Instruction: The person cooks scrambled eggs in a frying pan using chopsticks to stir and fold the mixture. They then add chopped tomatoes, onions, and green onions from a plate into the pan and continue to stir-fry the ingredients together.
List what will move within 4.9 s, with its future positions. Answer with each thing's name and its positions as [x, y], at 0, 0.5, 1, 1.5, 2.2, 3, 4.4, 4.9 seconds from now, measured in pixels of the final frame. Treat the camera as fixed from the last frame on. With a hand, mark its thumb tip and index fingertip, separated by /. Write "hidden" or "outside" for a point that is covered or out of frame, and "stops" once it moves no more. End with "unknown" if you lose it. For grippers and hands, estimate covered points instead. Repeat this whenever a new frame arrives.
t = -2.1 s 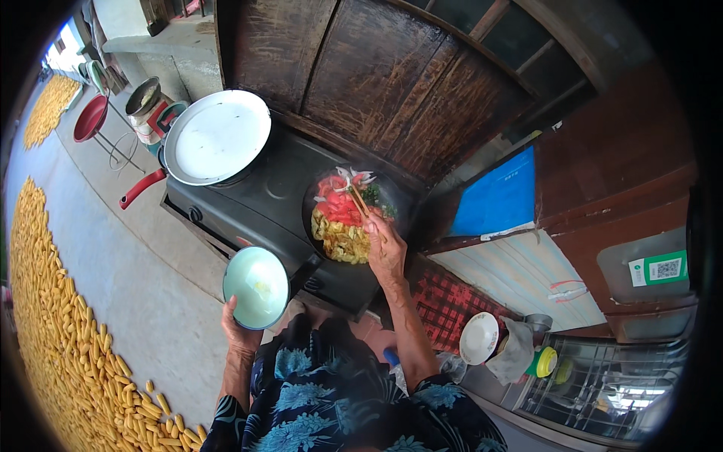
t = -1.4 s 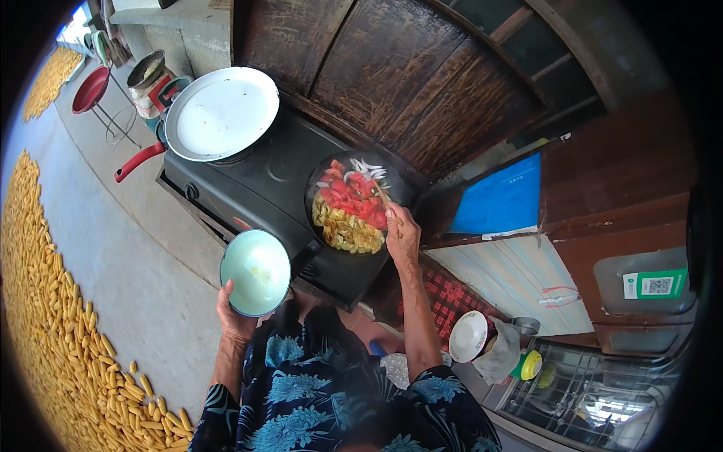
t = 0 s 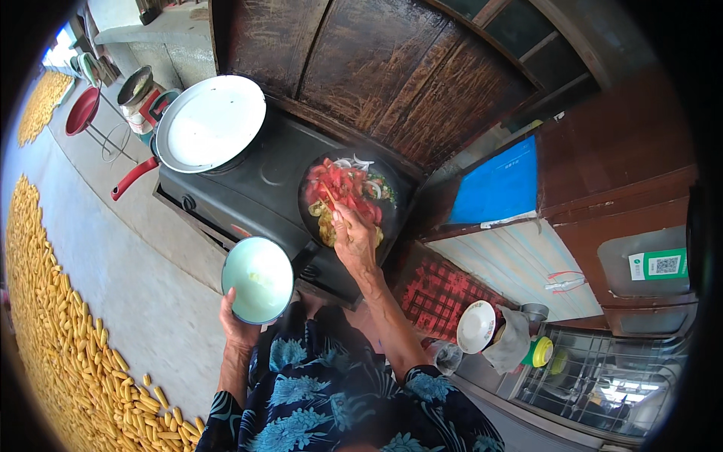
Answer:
pair of wooden chopsticks: [334, 207] [403, 211] [344, 193] [400, 232] [363, 240] [391, 229] [390, 218] [378, 230]
right hand: [342, 213]/[342, 203] [414, 219]/[413, 212] [355, 202]/[353, 192] [414, 225]/[407, 225] [377, 249]/[373, 242] [406, 236]/[400, 230] [412, 222]/[405, 214] [409, 224]/[397, 222]

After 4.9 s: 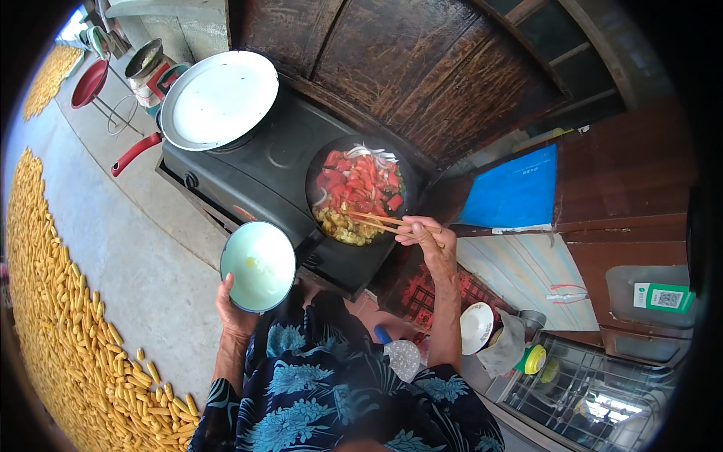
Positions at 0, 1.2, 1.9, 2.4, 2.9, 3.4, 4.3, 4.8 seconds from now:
pale green enamel bowl: [258, 267] [302, 184] [337, 165] [335, 160] [334, 162] [336, 163] [339, 169] [340, 174]
pair of wooden chopsticks: [386, 224] [371, 215] [403, 214] [383, 192] [422, 210] [378, 187] [383, 183] [397, 199]
left hand: [226, 274]/[245, 262] [292, 176]/[275, 163] [352, 190]/[327, 139] [346, 179]/[324, 132] [343, 181]/[323, 134] [345, 180]/[325, 130] [338, 191]/[323, 135] [337, 197]/[321, 140]
right hand: [419, 221]/[407, 217] [378, 224]/[377, 215] [406, 221]/[408, 214] [384, 196]/[386, 185] [422, 216]/[422, 209] [380, 193]/[380, 185] [387, 191]/[387, 182] [397, 208]/[398, 199]

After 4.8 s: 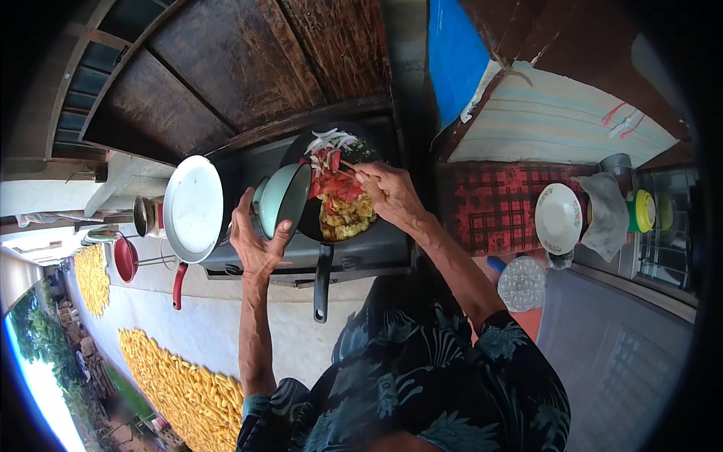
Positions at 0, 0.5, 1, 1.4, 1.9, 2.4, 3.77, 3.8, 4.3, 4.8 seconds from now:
pair of wooden chopsticks: [355, 169] [367, 171] [347, 178] [376, 163] [328, 179] [354, 143] [360, 176] [362, 180] [371, 185] [370, 165]
left hand: [293, 221]/[249, 191] [297, 224]/[252, 190] [303, 232]/[259, 194] [305, 230]/[259, 193] [296, 230]/[248, 199] [300, 230]/[252, 199] stops
right hand: [361, 177]/[356, 169] [380, 176]/[374, 167] [355, 181]/[350, 173] [384, 165]/[379, 155] [343, 180]/[336, 174] [365, 151]/[361, 143] [366, 166]/[359, 168] [371, 169]/[363, 170] [386, 167]/[378, 171] [389, 154]/[384, 154]

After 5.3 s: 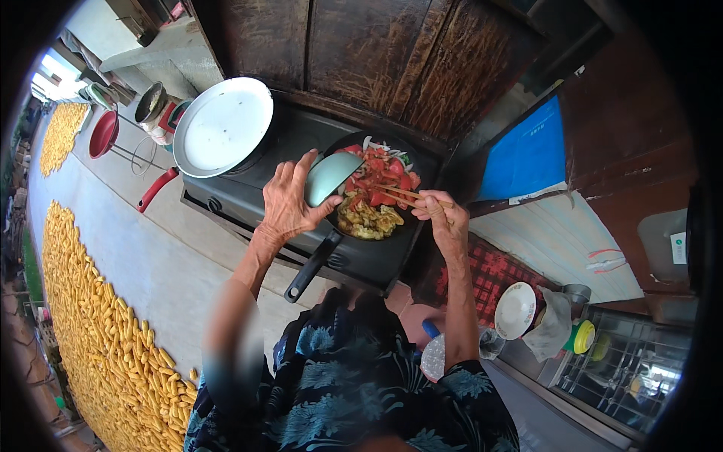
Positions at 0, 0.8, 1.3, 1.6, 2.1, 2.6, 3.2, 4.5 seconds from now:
pair of wooden chopsticks: [404, 197] [404, 208] [414, 196] [379, 188] [379, 191] [376, 182] [401, 189] [400, 179]
right hand: [429, 198]/[419, 196] [424, 202]/[418, 202] [431, 193]/[424, 190] [397, 189]/[391, 186] [396, 193]/[389, 189] [389, 184]/[385, 181] [410, 187]/[406, 185] [409, 191]/[409, 184]

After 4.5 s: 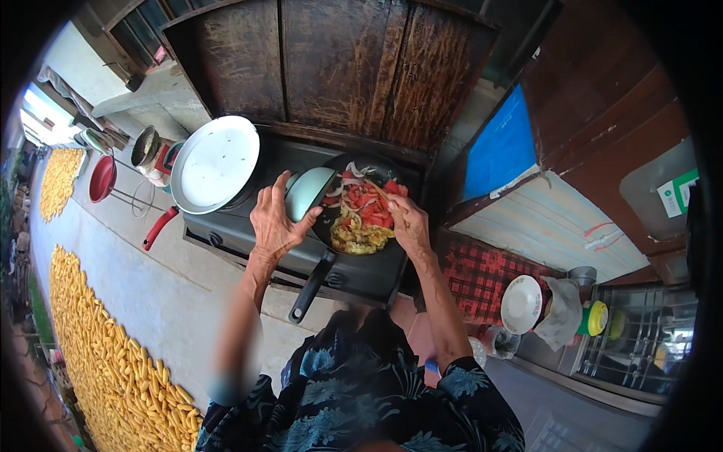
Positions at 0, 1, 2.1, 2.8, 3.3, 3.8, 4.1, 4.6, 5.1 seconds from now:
pale green enamel bowl: [308, 193] [312, 191] [365, 184] [347, 173] [336, 170] [367, 221] [445, 281] [477, 287] [472, 290]
pair of wooden chopsticks: [382, 193] [381, 198] [399, 224] [398, 203] [380, 220] [434, 209] [485, 228] [409, 229] [351, 209]
left hand: [320, 211]/[286, 173] [325, 209]/[291, 170] [365, 207]/[344, 172] [359, 193]/[332, 164] [349, 185]/[318, 161] [312, 208]/[328, 204] [411, 268]/[400, 267] [456, 284]/[448, 279] [336, 304]/[329, 292]
right hand: [392, 202]/[392, 196] [390, 200]/[388, 197] [407, 233]/[407, 226] [410, 213]/[410, 204] [391, 227]/[390, 219] [456, 209]/[445, 202] [515, 240]/[505, 225] [428, 232]/[418, 224] [366, 213]/[362, 206]

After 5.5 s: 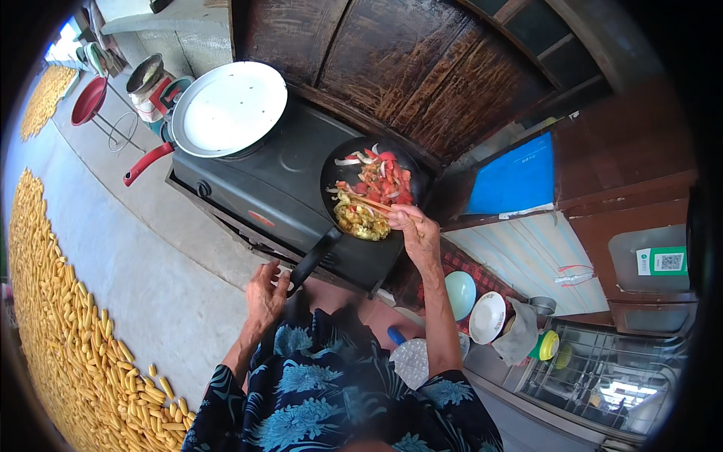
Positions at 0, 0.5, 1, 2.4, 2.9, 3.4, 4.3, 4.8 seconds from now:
pair of wooden chopsticks: [380, 207] [421, 218] [373, 180] [384, 192] [381, 191] [399, 190] [383, 193] [386, 197]
left hand: [286, 274]/[280, 264] [297, 280]/[295, 273] stops
right hand: [403, 211]/[396, 206] [446, 217]/[439, 215] [391, 183]/[382, 181] [407, 189]/[400, 187] [403, 188]/[397, 184] [414, 190]/[409, 185] [398, 199]/[396, 194] [408, 197]/[402, 193]

